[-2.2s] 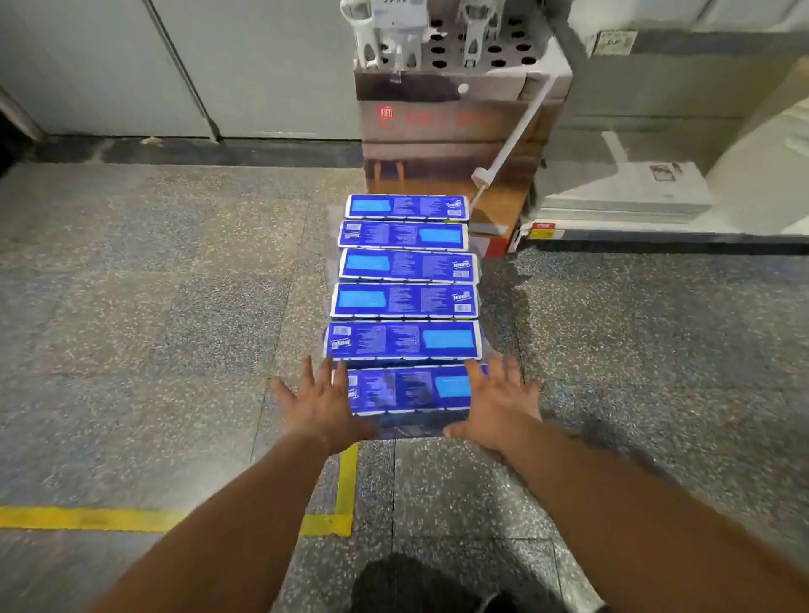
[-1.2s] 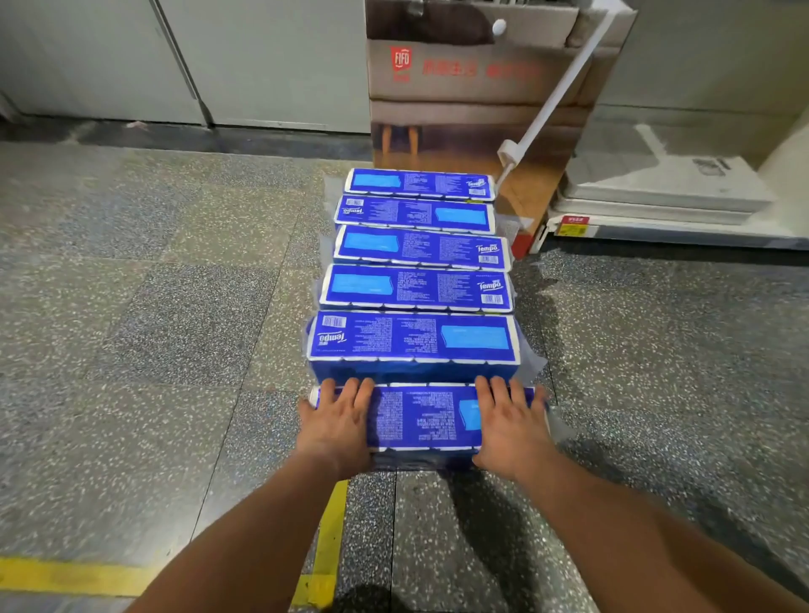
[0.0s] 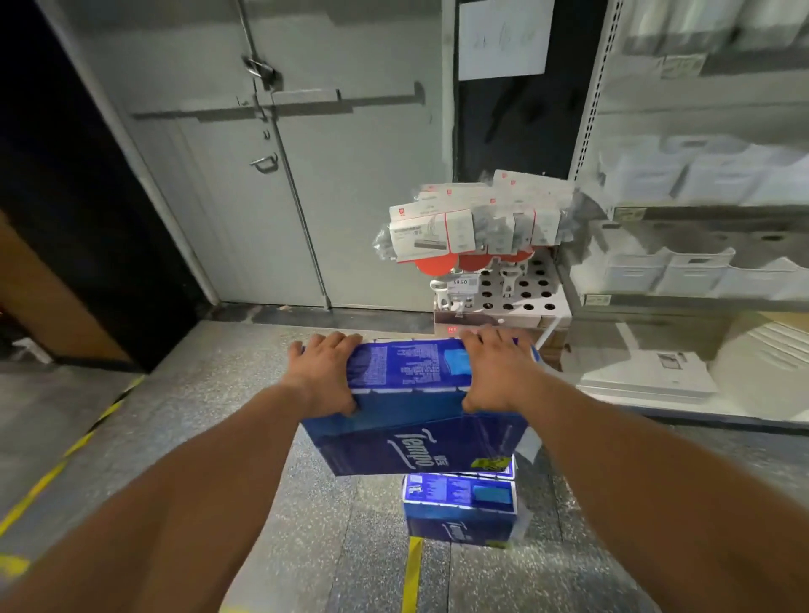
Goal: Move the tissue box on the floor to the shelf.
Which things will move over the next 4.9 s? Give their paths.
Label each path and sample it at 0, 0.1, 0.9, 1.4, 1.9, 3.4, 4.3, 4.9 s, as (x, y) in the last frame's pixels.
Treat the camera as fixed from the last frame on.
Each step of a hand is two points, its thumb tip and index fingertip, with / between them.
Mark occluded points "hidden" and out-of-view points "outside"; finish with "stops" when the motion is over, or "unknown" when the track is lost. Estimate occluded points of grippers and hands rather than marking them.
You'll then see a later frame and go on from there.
blue Tempo tissue pack: (415, 404) (403, 391) (191, 370) (54, 359) outside outside outside hidden
left hand: (359, 410)/(360, 337) (349, 396)/(347, 323) (126, 391)/(101, 328) outside outside outside unknown
right hand: (459, 405)/(461, 332) (447, 390)/(447, 317) (219, 341)/(204, 289) (77, 326)/(57, 287) outside outside unknown

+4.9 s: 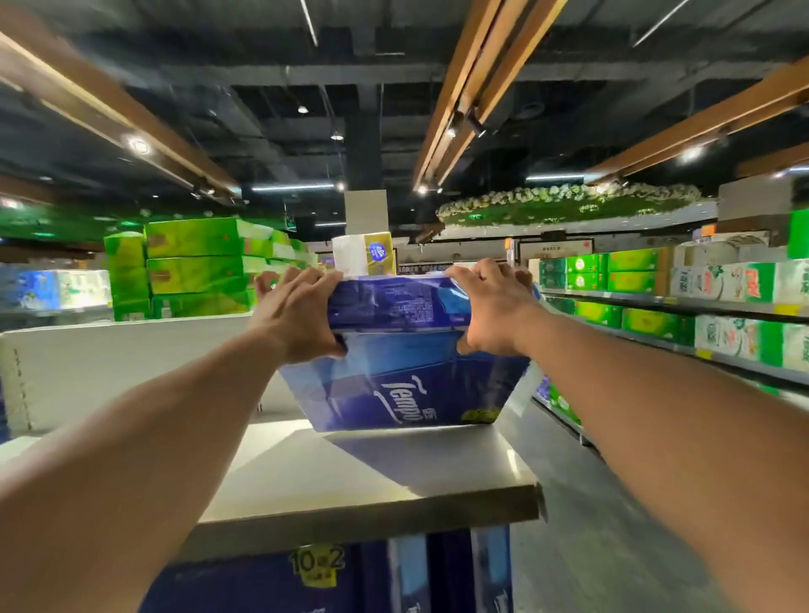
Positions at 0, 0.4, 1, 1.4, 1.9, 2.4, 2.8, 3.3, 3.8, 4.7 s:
blue Tempo tissue pack: (402, 354) (421, 330) (412, 332) (414, 331) (440, 341) (440, 341) (440, 341) hidden hidden hidden
left hand: (350, 352)/(341, 280) (363, 314)/(343, 273) (363, 328)/(341, 269) (364, 324)/(343, 255) (348, 339)/(327, 286) (224, 476)/(159, 370) unknown
right hand: (454, 348)/(449, 268) (448, 309)/(450, 263) (434, 313)/(436, 262) (433, 309)/(437, 253) (431, 323)/(433, 290) (381, 406)/(375, 359) outside unknown

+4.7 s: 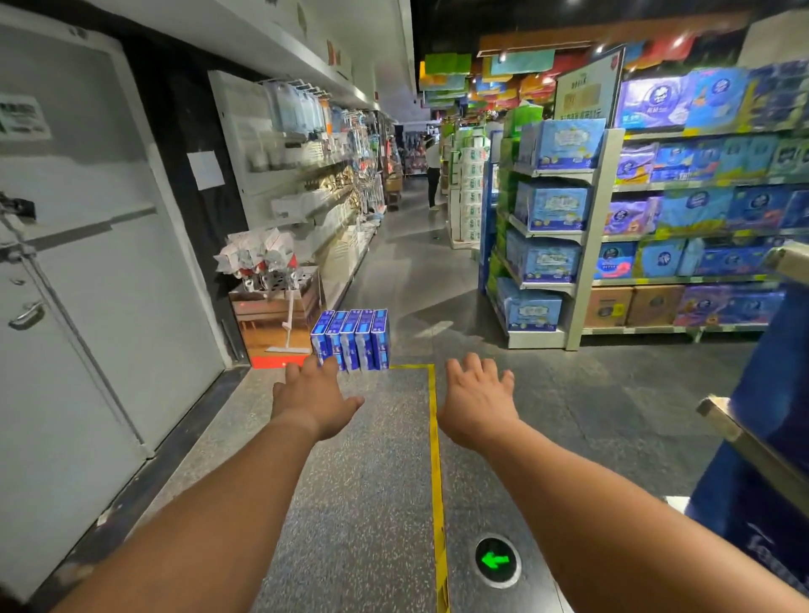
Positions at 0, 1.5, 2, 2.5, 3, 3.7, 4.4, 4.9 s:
left hand: (363, 394)/(333, 361) (416, 254)/(404, 252) (411, 245)/(399, 243) (415, 250)/(402, 252) (407, 254)/(396, 258) (390, 290)/(377, 293) (392, 328)/(373, 326) (386, 322)/(372, 321)
right hand: (448, 400)/(450, 367) (448, 244)/(447, 237) (439, 235)/(435, 230) (429, 235)/(423, 233) (414, 242)/(405, 240) (392, 284)/(381, 282) (391, 319)/(375, 313) (388, 312)/(373, 308)

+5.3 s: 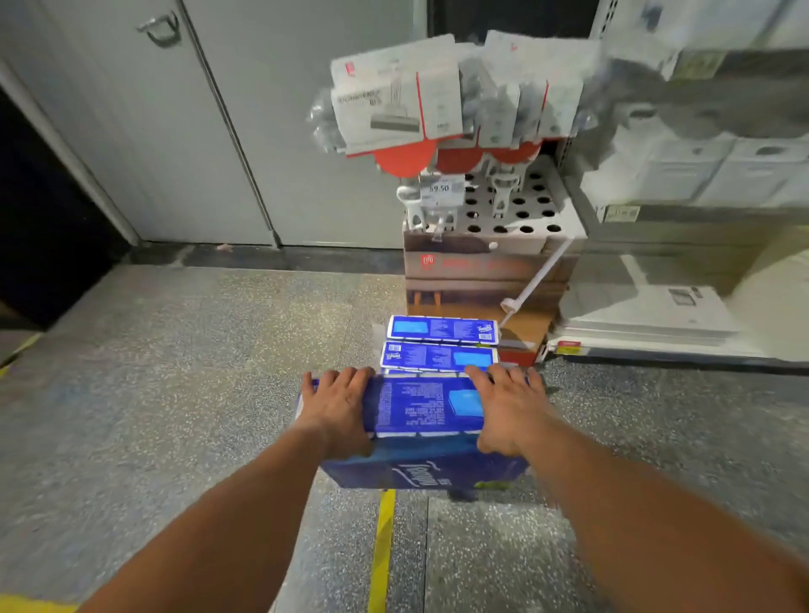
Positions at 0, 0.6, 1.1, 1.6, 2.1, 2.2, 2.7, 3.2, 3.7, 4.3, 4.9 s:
blue Tempo tissue pack: (423, 430) (171, 51) outside outside outside outside outside outside outside hidden hidden
left hand: (379, 439)/(371, 370) outside unknown
right hand: (477, 440)/(471, 360) outside outside outside outside outside outside outside unknown

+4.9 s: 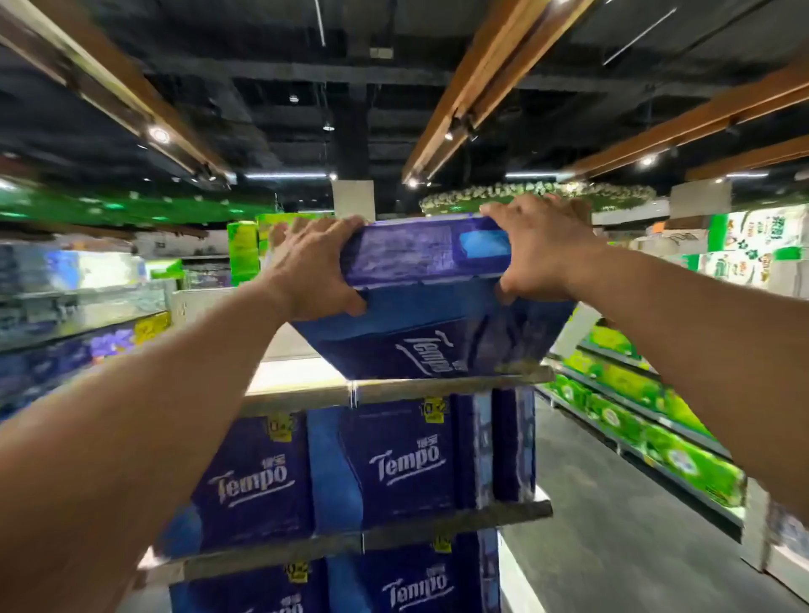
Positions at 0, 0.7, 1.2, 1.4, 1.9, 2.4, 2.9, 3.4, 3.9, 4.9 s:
blue Tempo tissue pack: (427, 300) (322, 294) (331, 301) (334, 303) (336, 308) (343, 303) (343, 303) (343, 303) hidden hidden
left hand: (366, 307)/(362, 222) (292, 299)/(289, 253) (310, 288)/(306, 242) (314, 273)/(298, 261) (319, 284)/(304, 255) (304, 284)/(283, 249) (250, 331)/(202, 287) (13, 557)/outside unknown
right hand: (493, 299)/(484, 206) (360, 296)/(359, 246) (368, 284)/(365, 248) (376, 270)/(371, 254) (360, 284)/(370, 250) (359, 285)/(368, 258) (326, 332)/(327, 309) (213, 463)/(206, 400) unknown

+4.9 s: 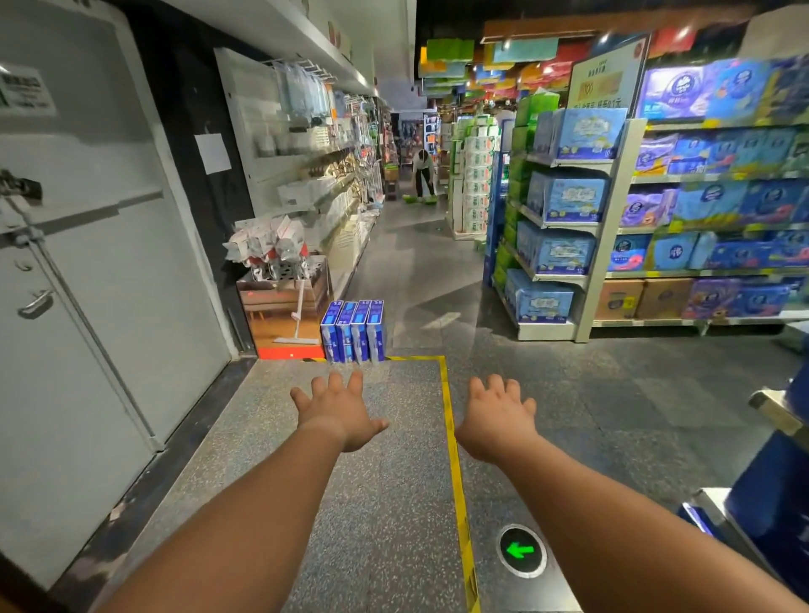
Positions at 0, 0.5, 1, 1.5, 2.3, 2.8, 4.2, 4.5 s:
left hand: (389, 415)/(356, 366) (399, 331)/(374, 306) (404, 292)/(385, 277) (416, 258)/(398, 252) (417, 240)/(400, 238) (416, 244)/(400, 247) (386, 301)/(374, 304) (384, 316)/(367, 317)
right hand: (462, 420)/(473, 387) (451, 330)/(461, 311) (439, 290)/(446, 280) (448, 256)/(449, 247) (440, 235)/(435, 229) (427, 236)/(419, 233) (390, 293)/(380, 291) (386, 310)/(374, 304)

